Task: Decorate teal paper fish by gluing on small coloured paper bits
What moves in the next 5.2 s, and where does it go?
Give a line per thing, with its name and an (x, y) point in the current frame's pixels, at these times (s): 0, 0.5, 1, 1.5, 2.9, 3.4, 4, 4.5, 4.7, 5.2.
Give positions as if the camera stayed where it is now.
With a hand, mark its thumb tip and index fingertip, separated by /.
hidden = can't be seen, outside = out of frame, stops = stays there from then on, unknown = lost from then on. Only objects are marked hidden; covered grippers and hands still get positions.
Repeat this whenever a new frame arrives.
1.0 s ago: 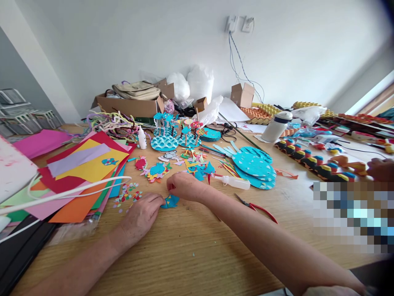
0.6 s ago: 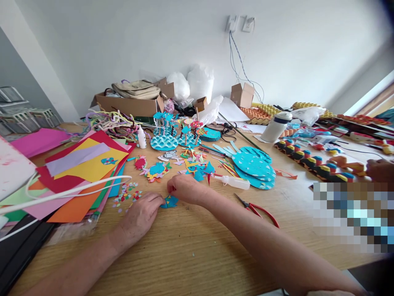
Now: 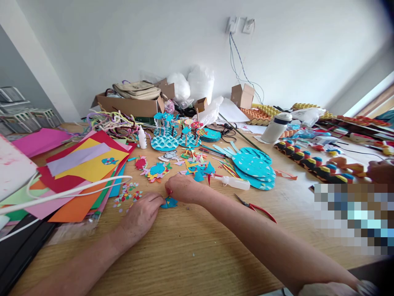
right hand: (172, 193)/(170, 194) (174, 194)/(172, 194) (173, 198)/(172, 199) (170, 197)/(169, 195) (172, 196)/(170, 195) (177, 196)/(172, 200) (180, 200)/(178, 205) stops

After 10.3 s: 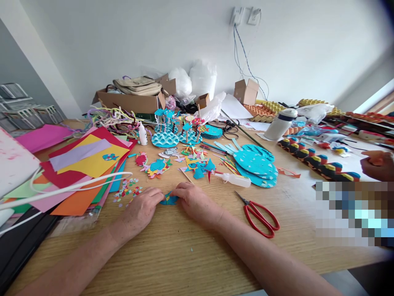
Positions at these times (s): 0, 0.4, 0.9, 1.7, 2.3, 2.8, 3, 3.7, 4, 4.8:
thin light-green paper strip: hidden hidden hidden hidden hidden hidden hidden hidden (142, 170) (166, 195)
left hand: (150, 201)/(165, 204) (149, 201)/(165, 205) (151, 202)/(165, 205) (133, 177)/(141, 175) (125, 177)/(131, 179) (130, 181)/(134, 184) (133, 181)/(136, 183) (134, 179)/(135, 185) (142, 180)/(138, 183) (166, 191)/(165, 190)
right hand: (181, 198)/(169, 199) (179, 200)/(170, 202) (178, 202)/(170, 202) (187, 186)/(180, 187) (186, 189)/(179, 191) (186, 190)/(176, 193) (188, 190)/(178, 192) (189, 189)/(179, 192) (187, 190)/(178, 192) (170, 195)/(168, 197)

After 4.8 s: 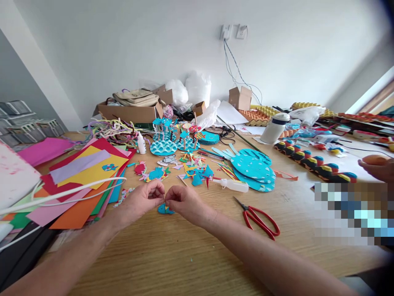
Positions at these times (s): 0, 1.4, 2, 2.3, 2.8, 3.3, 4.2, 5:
left hand: (164, 200)/(164, 198) (163, 199)/(163, 204) (155, 207)/(163, 212) (153, 208)/(163, 213) (153, 209)/(164, 213) (165, 205)/(169, 206) (168, 204)/(167, 204) (164, 200)/(168, 204)

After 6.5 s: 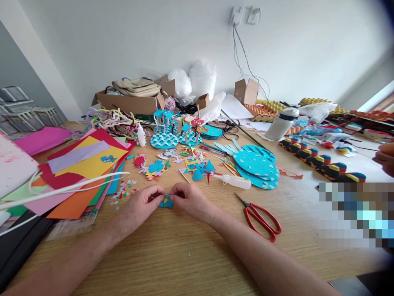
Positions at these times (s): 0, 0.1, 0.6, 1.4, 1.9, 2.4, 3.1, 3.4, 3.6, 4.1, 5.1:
thin light-green paper strip: (168, 195) (170, 196) (168, 198) (169, 196) (163, 196) (162, 193) (163, 189) stops
left hand: (165, 197)/(167, 201) (162, 199)/(166, 202) (152, 205)/(163, 208) (152, 205)/(162, 211) (153, 201)/(161, 204) (162, 193)/(162, 196) (159, 191)/(160, 193) (163, 191)/(164, 195) (165, 191)/(165, 193) (163, 191)/(165, 194) (161, 188)/(160, 193)
right hand: (171, 198)/(169, 201) (173, 199)/(170, 202) (172, 201)/(169, 205) (172, 196)/(170, 200) (168, 194)/(167, 197) (164, 192)/(163, 194) (168, 189)/(166, 191) (168, 189)/(165, 193) (167, 187)/(165, 192) (165, 188)/(164, 193) (165, 187)/(164, 189)

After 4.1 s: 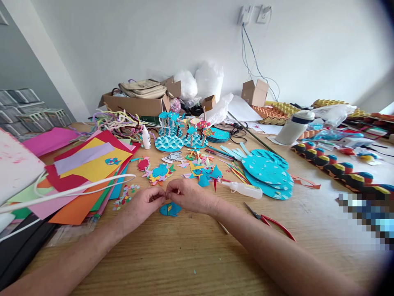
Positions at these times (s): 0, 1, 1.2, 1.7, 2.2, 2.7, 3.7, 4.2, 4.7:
thin light-green paper strip: (166, 196) (165, 195) (167, 197) (167, 204) (167, 206) (166, 206) hidden hidden hidden
left hand: (167, 198)/(169, 201) (165, 195)/(164, 200) (159, 203)/(163, 206) (155, 210)/(167, 212) (156, 211)/(167, 213) (156, 211)/(167, 213) (117, 194)/(131, 188) (113, 191)/(126, 188) (131, 203)/(138, 203)
right hand: (170, 195)/(168, 200) (170, 194)/(168, 196) (172, 195)/(170, 198) (171, 199)/(170, 205) (171, 199)/(170, 206) (171, 199)/(170, 207) (151, 190)/(149, 194) (142, 184)/(140, 186) (175, 186)/(171, 187)

